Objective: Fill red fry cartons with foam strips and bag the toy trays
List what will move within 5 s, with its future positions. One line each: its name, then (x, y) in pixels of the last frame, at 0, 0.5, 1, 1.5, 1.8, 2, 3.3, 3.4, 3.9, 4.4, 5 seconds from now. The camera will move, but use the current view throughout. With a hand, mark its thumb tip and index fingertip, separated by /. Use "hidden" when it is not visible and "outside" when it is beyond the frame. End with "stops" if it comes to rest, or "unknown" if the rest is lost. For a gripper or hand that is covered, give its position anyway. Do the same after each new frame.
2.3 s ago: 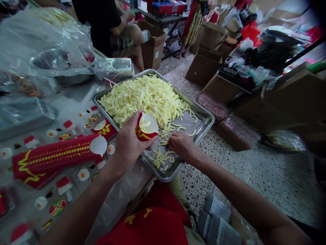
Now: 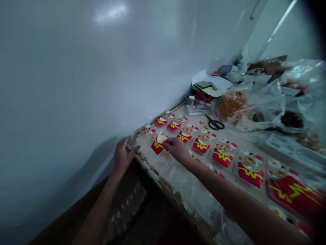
red fry carton: (159, 144) (141, 137) (139, 138) hidden hidden hidden hidden hidden hidden hidden hidden
stack of nested red fry cartons: (298, 195) (298, 195) (298, 195) (298, 195) (298, 195) outside outside stops
left hand: (140, 146)/(133, 137) (136, 138)/(132, 134) (138, 137)/(136, 132) unknown
right hand: (164, 143)/(163, 147) (144, 135)/(144, 137) (143, 138)/(142, 140) unknown

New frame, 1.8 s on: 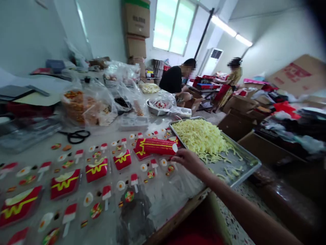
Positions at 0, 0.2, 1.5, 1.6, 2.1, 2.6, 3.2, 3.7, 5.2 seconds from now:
red fry carton: hidden hidden (213, 152) (213, 152) (207, 151) (212, 159) (217, 161) (222, 144) (232, 138)
right hand: (169, 160)/(171, 162) (178, 148)/(178, 153) (218, 161)/(217, 158) (218, 162)/(217, 159) (227, 164)/(225, 156) (221, 164)/(221, 167) (220, 158)/(215, 158) (225, 145)/(225, 143) (239, 134)/(238, 130)

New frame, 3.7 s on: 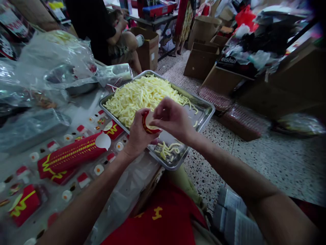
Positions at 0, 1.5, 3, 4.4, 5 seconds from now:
red fry carton: (151, 122) (163, 107) outside hidden hidden
stack of nested red fry cartons: (74, 154) (74, 154) (74, 154) (60, 167) (54, 163)
right hand: (156, 122)/(155, 118) (166, 99)/(163, 91) outside (78, 162)/(88, 161) (106, 143)/(109, 145)

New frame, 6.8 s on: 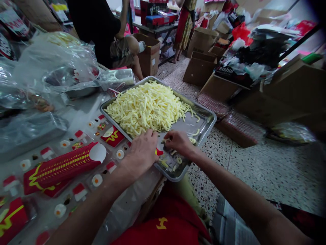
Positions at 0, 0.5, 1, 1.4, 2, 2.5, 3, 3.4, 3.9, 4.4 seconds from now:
red fry carton: (158, 152) (175, 124) (160, 128) (160, 135) (161, 144) (160, 145) (173, 148) (171, 133) (149, 131) (130, 133)
left hand: (156, 154)/(156, 138) (182, 129)/(175, 109) (170, 137)/(159, 114) (168, 143)/(159, 120) (167, 152)/(161, 130) (166, 154)/(160, 131) (174, 157)/(173, 136) (173, 141)/(170, 124) (158, 138)/(151, 117) (142, 142)/(129, 120)
right hand: (167, 142)/(164, 139) (177, 122)/(174, 120) unknown

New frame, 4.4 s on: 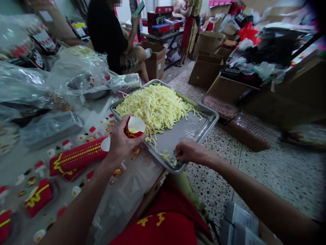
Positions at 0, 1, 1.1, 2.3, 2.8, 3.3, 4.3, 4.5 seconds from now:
red fry carton: (134, 127) (135, 149) (136, 152) hidden hidden hidden hidden hidden
stack of nested red fry cartons: (79, 154) (79, 154) (79, 154) (79, 154) (79, 154) (79, 161) (88, 151) (88, 151)
left hand: (145, 135)/(134, 117) (143, 157)/(134, 136) (143, 161)/(132, 140) unknown
right hand: (180, 157)/(177, 158) (151, 140)/(151, 140) (141, 141)/(141, 140) unknown

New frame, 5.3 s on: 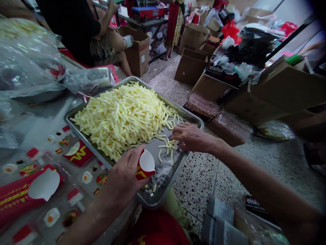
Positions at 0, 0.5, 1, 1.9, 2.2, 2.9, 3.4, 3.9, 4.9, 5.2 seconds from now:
red fry carton: (146, 164) (153, 158) (157, 137) (144, 158) (148, 161) (148, 157) (153, 151) (152, 154) (156, 157) (150, 158)
left hand: (147, 170)/(146, 147) (154, 166)/(151, 144) (161, 144)/(153, 125) (147, 166)/(141, 144) (147, 170)/(145, 150) (152, 160)/(151, 147) (158, 160)/(150, 140) (157, 162)/(153, 142) (159, 168)/(154, 142) (156, 169)/(149, 145)
right hand: (179, 144)/(172, 143) (175, 142)/(172, 143) (161, 138)/(161, 142) (160, 151)/(157, 145) (155, 154)/(153, 151) (150, 156)/(146, 152) (160, 147)/(158, 143) (160, 144)/(156, 143) (176, 132)/(174, 130) (169, 139)/(167, 140)

